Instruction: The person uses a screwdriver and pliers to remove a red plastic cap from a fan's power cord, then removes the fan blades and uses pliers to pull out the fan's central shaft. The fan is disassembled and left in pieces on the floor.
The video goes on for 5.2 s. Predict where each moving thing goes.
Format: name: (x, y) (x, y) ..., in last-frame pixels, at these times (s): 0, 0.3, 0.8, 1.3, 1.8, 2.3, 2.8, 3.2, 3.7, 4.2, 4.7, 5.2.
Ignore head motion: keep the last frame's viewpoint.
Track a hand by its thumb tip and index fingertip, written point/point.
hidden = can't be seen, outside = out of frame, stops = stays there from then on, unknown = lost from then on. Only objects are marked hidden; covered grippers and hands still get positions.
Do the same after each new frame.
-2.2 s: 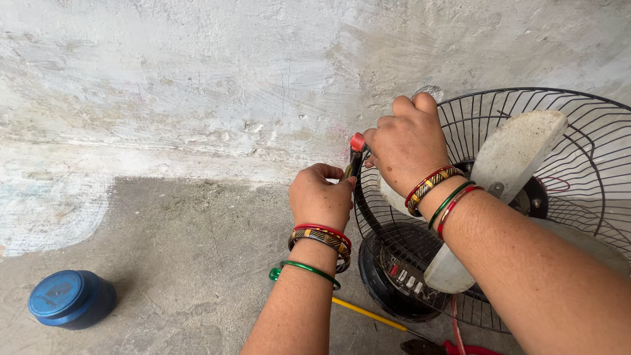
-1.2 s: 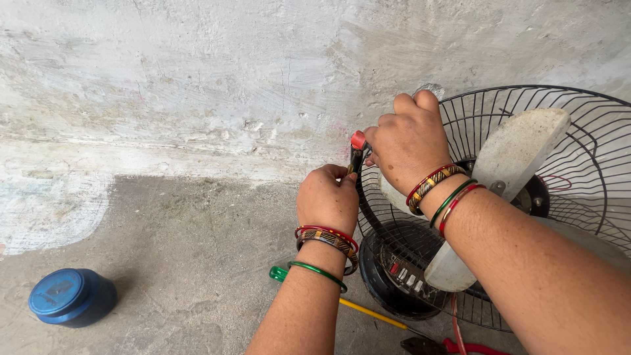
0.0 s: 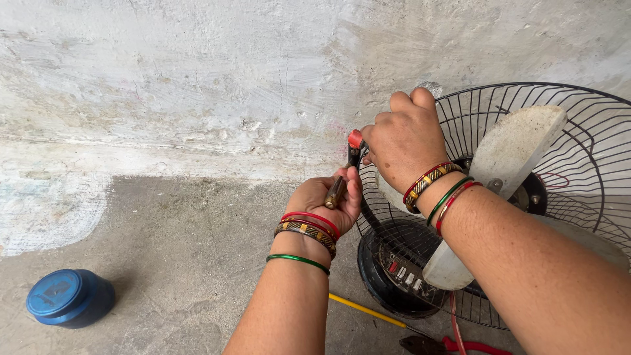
small amber-handled screwdriver: (338, 188) (312, 159) (314, 155) (312, 157) (312, 157) (303, 170) (315, 151) (335, 191) (308, 146) (332, 193) (326, 182) (333, 173)
black table fan with grey blades: (496, 197) (490, 196) (488, 193) (487, 193) (488, 195) (487, 192) (488, 196) (487, 196) (486, 195) (485, 194) (485, 189) (485, 189)
left hand: (340, 176)/(347, 168) (339, 165)/(325, 164) (340, 157)/(330, 160) (340, 156)/(329, 159) (336, 154)/(326, 155) (337, 162)/(320, 165) (340, 158)/(331, 159) (336, 158)/(333, 161) (338, 151)/(326, 153) (332, 171)/(330, 173) (323, 193)/(319, 185) (332, 196)/(329, 176)
right hand: (372, 142)/(380, 141) (363, 157)/(372, 146) (359, 159)/(369, 146) (360, 157)/(369, 147) (360, 152)/(368, 148) (359, 156)/(369, 146) (362, 149)/(368, 147) (360, 154)/(368, 147) (362, 147)/(369, 145) (361, 152)/(369, 145) stops

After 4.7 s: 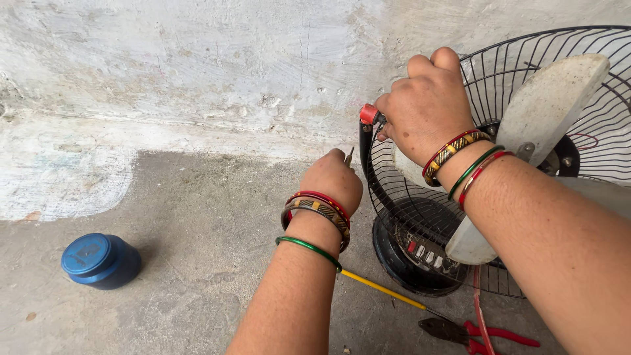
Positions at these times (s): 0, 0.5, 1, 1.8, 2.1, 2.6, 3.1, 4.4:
small amber-handled screwdriver: (348, 161) (355, 150) (358, 153) (354, 172) (356, 166) (347, 167) (360, 155) (364, 171)
left hand: (345, 172)/(341, 164) (354, 174)/(351, 154) (355, 170)/(350, 149) (357, 157)/(362, 152) (351, 157)/(356, 150) (345, 154)/(344, 153) (371, 160)/(360, 155) (367, 154)/(368, 161)

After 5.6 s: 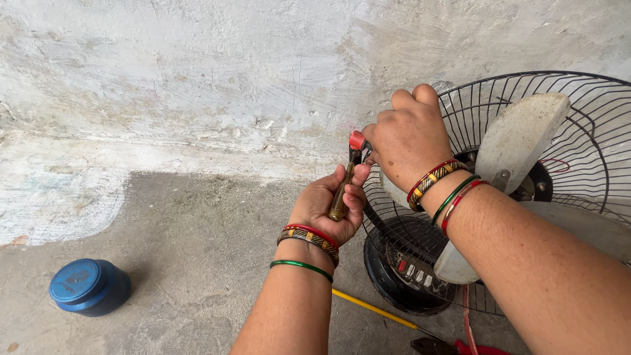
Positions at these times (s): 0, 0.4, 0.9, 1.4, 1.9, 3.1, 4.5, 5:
small amber-handled screwdriver: (341, 193) (344, 195) (347, 193) (349, 171) (352, 195) (326, 194) (351, 178) (352, 179)
left hand: (340, 164)/(358, 166) (349, 166)/(351, 174) (350, 157)/(356, 167) (354, 174)/(345, 175) (346, 174)/(349, 169) (331, 159)/(341, 165) (350, 190)/(344, 165) (351, 190)/(345, 166)

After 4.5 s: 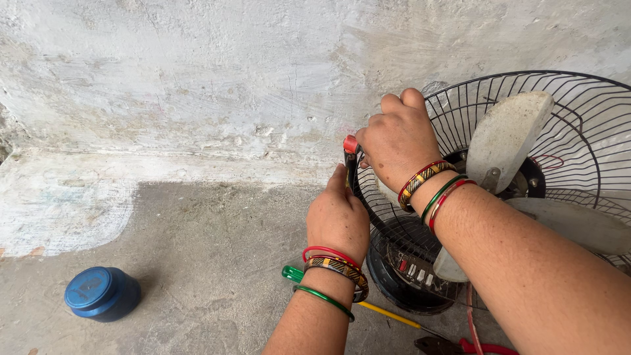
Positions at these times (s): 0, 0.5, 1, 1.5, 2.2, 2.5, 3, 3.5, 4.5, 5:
small amber-handled screwdriver: (348, 180) (349, 181) (341, 182) (347, 193) (339, 171) (335, 195) (337, 173) (344, 175) stops
left hand: (347, 192)/(341, 167) (348, 192)/(342, 169) (346, 188)/(337, 177) (340, 185)/(343, 180) (327, 188)/(337, 167) (334, 176)/(349, 184) (336, 186)/(331, 181) (345, 179)/(346, 186) (347, 178)/(353, 187) (347, 179)/(351, 188)

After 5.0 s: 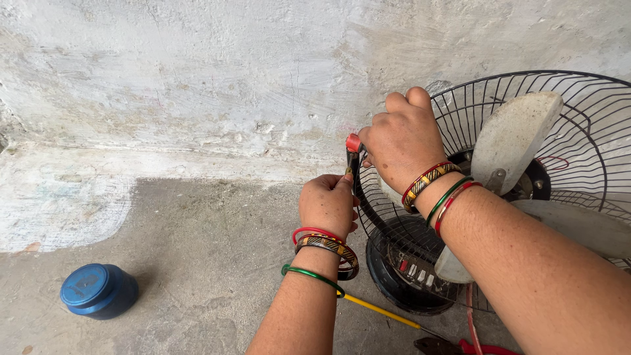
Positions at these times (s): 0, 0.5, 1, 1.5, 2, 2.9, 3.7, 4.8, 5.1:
small amber-handled screwdriver: (349, 174) (337, 174) (342, 180) (340, 180) (342, 180) (343, 189) (341, 210) (348, 183) (344, 183)
black table fan with grey blades: (496, 190) (496, 191) (489, 185) (490, 187) (489, 188) (492, 189) (480, 194) (485, 198) (486, 199)
left hand: (349, 177)/(353, 186) (331, 181)/(335, 175) (343, 188)/(340, 186) (341, 181)/(346, 183) (343, 181)/(347, 184) (362, 193)/(341, 188) (353, 181)/(350, 192) (357, 188)/(352, 200) (350, 187)/(338, 202)
right hand: (370, 153)/(377, 147) (367, 153)/(374, 147) (363, 161)/(369, 149) (362, 156)/(367, 148) (361, 161)/(367, 151) (363, 167)/(370, 151) (339, 139)/(363, 142) (335, 158)/(368, 150) (361, 151)/(358, 158)

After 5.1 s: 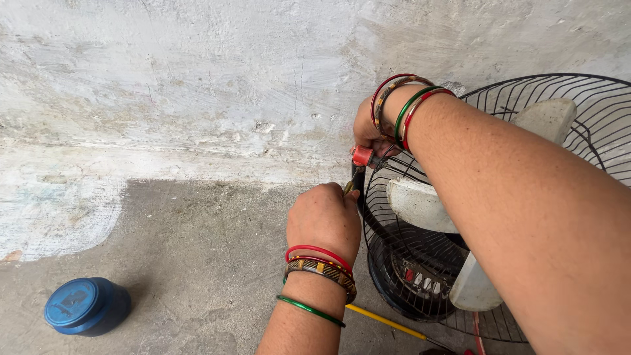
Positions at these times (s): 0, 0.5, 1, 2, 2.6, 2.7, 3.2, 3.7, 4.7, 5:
small amber-handled screwdriver: (348, 188) (355, 222) (351, 229) (383, 121) (417, 168) (433, 180) (417, 162) (417, 152) (574, 195) (570, 188)
black table fan with grey blades: (496, 207) (493, 210) (493, 209) (503, 215) (483, 184) (483, 179) (478, 191) (456, 193) (417, 178) (405, 162)
left hand: (354, 193)/(341, 208) (351, 187)/(353, 190) (360, 188)/(350, 179) (388, 127)/(383, 125) (427, 172)/(412, 160) (444, 190)/(429, 195) (431, 169)/(430, 148) (434, 160)/(446, 164) (567, 199)/(621, 157) (572, 194)/(608, 150)
right hand: (364, 154)/(361, 161) (321, 156)/(364, 158) (354, 178)/(367, 156) (422, 302)/(493, 240) (445, 233)/(507, 195) (467, 227)/(512, 178) (371, 269)/(455, 205) (441, 293)/(455, 238) (526, 260)/(518, 214) (483, 265)/(491, 230)

